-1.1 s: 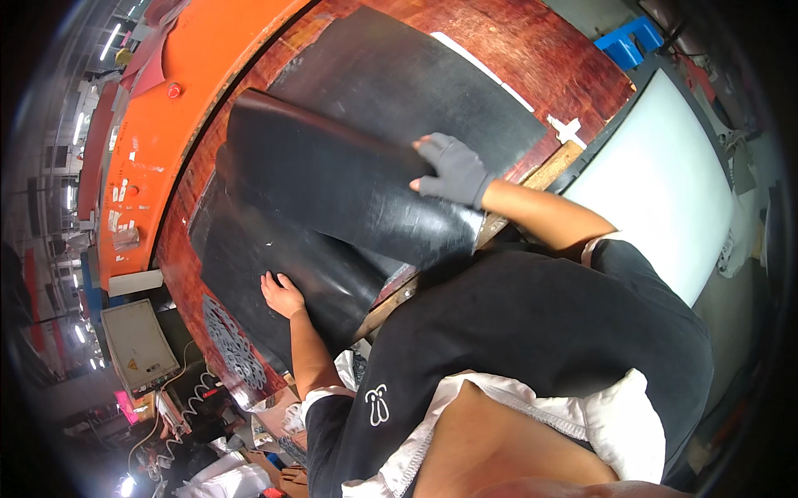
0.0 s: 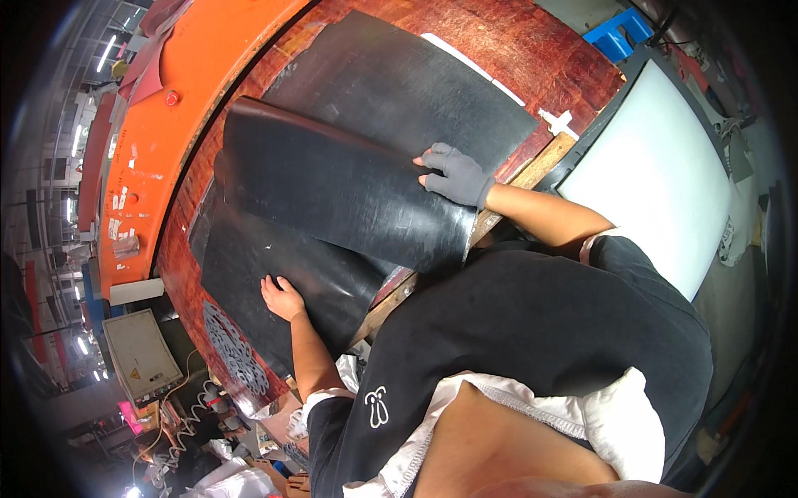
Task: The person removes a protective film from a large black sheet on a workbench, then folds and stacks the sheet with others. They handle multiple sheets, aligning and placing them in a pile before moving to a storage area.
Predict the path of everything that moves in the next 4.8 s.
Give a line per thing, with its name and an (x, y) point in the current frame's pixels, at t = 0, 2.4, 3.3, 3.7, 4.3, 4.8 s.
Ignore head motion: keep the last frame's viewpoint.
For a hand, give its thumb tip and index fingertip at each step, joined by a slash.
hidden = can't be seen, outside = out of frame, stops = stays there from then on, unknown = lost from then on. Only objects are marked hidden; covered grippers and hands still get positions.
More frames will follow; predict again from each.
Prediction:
right hand: (424, 183)/(418, 163) (425, 173)/(419, 166) (430, 144)/(434, 145) (497, 124)/(500, 122) (502, 175)/(497, 177) (468, 227)/(456, 216)

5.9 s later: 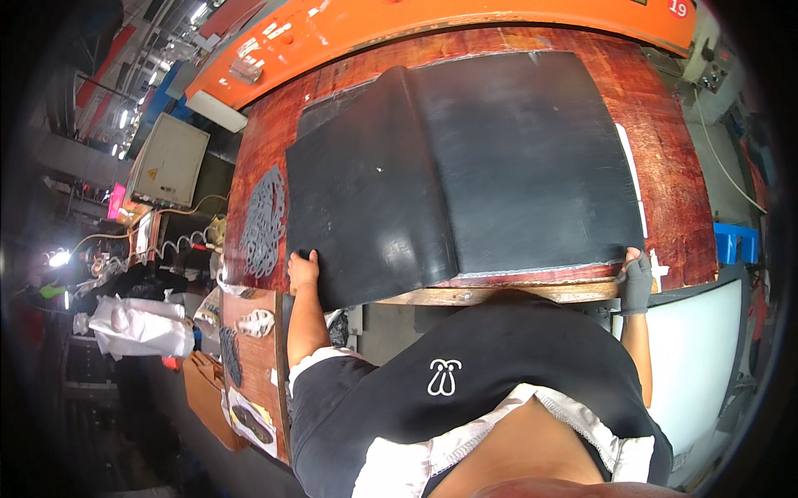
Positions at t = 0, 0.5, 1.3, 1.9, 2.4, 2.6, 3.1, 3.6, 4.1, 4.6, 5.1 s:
large black glossy sheet: (368, 193) (372, 196) (372, 196) (372, 196) (372, 196) (372, 196) (372, 196) (377, 193) (383, 200) (383, 206) (376, 196)
large black sheet: (530, 168) (528, 167) (528, 165) (505, 156) stops
left hand: (314, 253)/(295, 253) (340, 213)/(322, 207) (370, 183)/(372, 185) (444, 240)/(451, 233) (366, 260)/(363, 256) (346, 266)/(343, 266) (312, 282)/(316, 292) (304, 302)/(310, 312) (320, 299)/(316, 298) (329, 291)/(325, 292) (331, 342)/(328, 341)
right hand: (629, 256)/(627, 249) (625, 259)/(624, 252) (619, 257)/(619, 249) (471, 218)/(465, 208) (376, 252)/(371, 240) (357, 259)/(351, 243) (366, 278)/(355, 266) (366, 304)/(347, 285) (370, 306)/(348, 286) (364, 306)/(346, 286) (356, 298)/(345, 286)

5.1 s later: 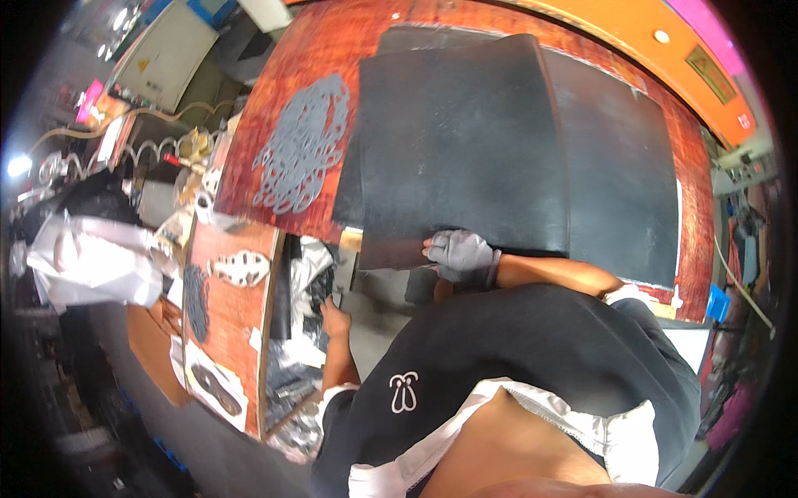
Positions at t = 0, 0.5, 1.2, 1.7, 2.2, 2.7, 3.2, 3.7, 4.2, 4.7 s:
large black glossy sheet: (459, 152) (518, 143) (534, 166) (528, 158) (533, 156) (570, 174) (571, 173) (571, 174) (586, 170) (535, 141)
left hand: (341, 305)/(335, 303) (335, 233)/(329, 228) (367, 189)/(334, 174) (348, 172)/(330, 168) (455, 150)/(457, 133) (534, 210)/(539, 199) (533, 211)/(538, 199) (544, 206)/(547, 194) (570, 208)/(577, 176) (479, 132)/(498, 143)
right hand: (435, 266)/(424, 249) (640, 197)/(636, 201) (656, 273)/(653, 265) (654, 270)/(652, 270) (662, 267)/(657, 267) (663, 268)/(659, 272) (662, 266)/(659, 270) (663, 264)/(659, 269) (676, 253)/(675, 252) (535, 250)/(529, 235)

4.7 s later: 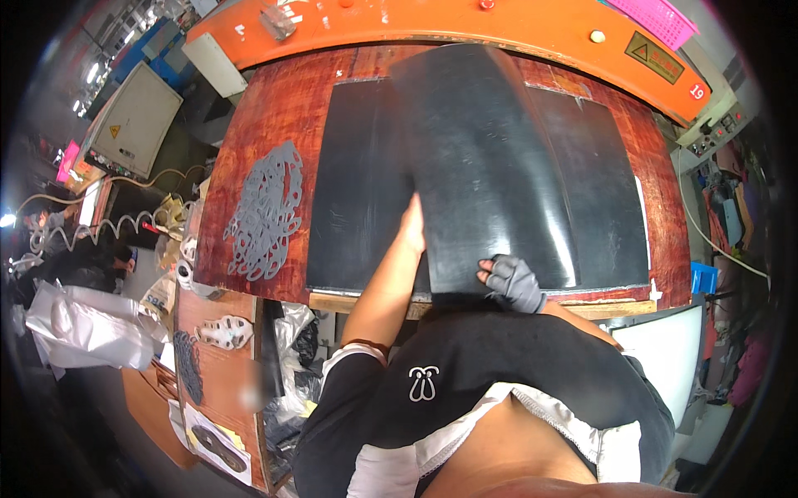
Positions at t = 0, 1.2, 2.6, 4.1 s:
large black glossy sheet: (484, 174) (465, 188) (368, 407) (330, 388)
large black sheet: (355, 187) (355, 187) (355, 187) (471, 201)
left hand: (423, 180)/(446, 185) (423, 217)/(422, 202) (347, 434)/(345, 425) (333, 416)/(333, 408)
right hand: (493, 283)/(483, 271) (534, 218)/(535, 216) (385, 427)/(389, 425) (313, 259)/(326, 244)

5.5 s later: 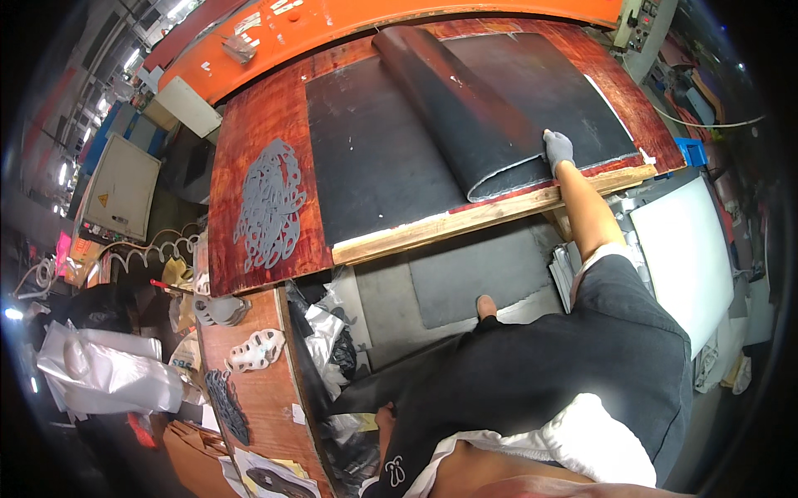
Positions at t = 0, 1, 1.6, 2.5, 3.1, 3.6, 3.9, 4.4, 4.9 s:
large black glossy sheet: (380, 386) (383, 384) (403, 393) (384, 388) (381, 369) (378, 377) (388, 384) (397, 404) (418, 407)
large black sheet: (480, 112) (451, 127) (454, 118) (513, 104) (532, 115) (523, 109) (512, 110) (454, 113) (448, 119)
left hand: (396, 408)/(390, 408) (393, 406)/(391, 405) (411, 417)/(402, 412) (396, 411)/(391, 410) (384, 393)/(380, 396) (393, 398)/(388, 397) (397, 407)/(392, 407) (407, 420)/(404, 420) (414, 422)/(413, 423)
right hand: (544, 129)/(543, 139) (365, 244)/(364, 235) (330, 232)/(332, 205) (581, 123)/(584, 118) (613, 161)/(613, 161) (605, 115)/(603, 117) (545, 75)/(543, 71) (338, 239)/(339, 223) (357, 261)/(341, 248)

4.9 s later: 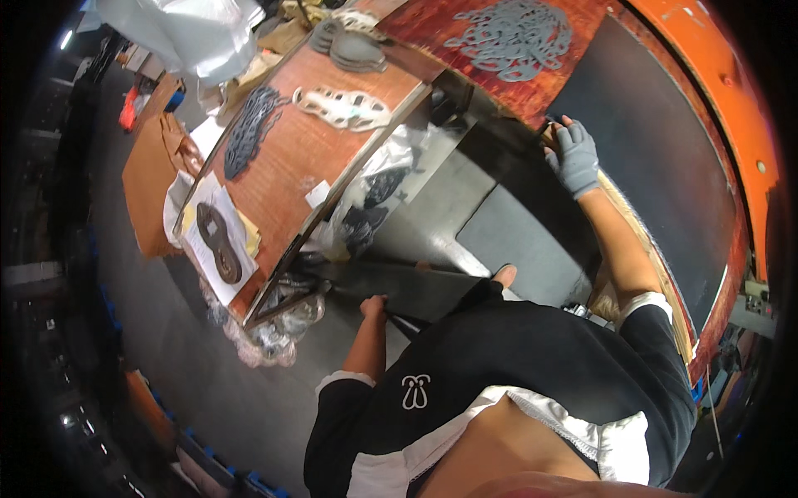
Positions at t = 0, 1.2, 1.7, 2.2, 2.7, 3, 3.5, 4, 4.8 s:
large black glossy sheet: (399, 289) (407, 230) (421, 234) (442, 220) (447, 215) (463, 230) (538, 242) (542, 263) (550, 270)
large black sheet: (661, 162) hidden hidden (649, 173) stops
left hand: (383, 297)/(380, 296) (376, 260)/(375, 255) (392, 270)/(390, 261) (402, 269)/(401, 259) (403, 277)/(402, 269) (409, 288)/(403, 280) (461, 311)/(456, 294) (496, 326)/(488, 317) (499, 320)/(495, 306)
right hand: (547, 150)/(554, 129) (451, 244)/(451, 244) (462, 261)/(467, 259) (477, 269)/(480, 262) (487, 271)/(494, 253) (513, 300)/(517, 278) (568, 329)/(573, 306) (577, 328)/(579, 312) (586, 324)/(585, 319)

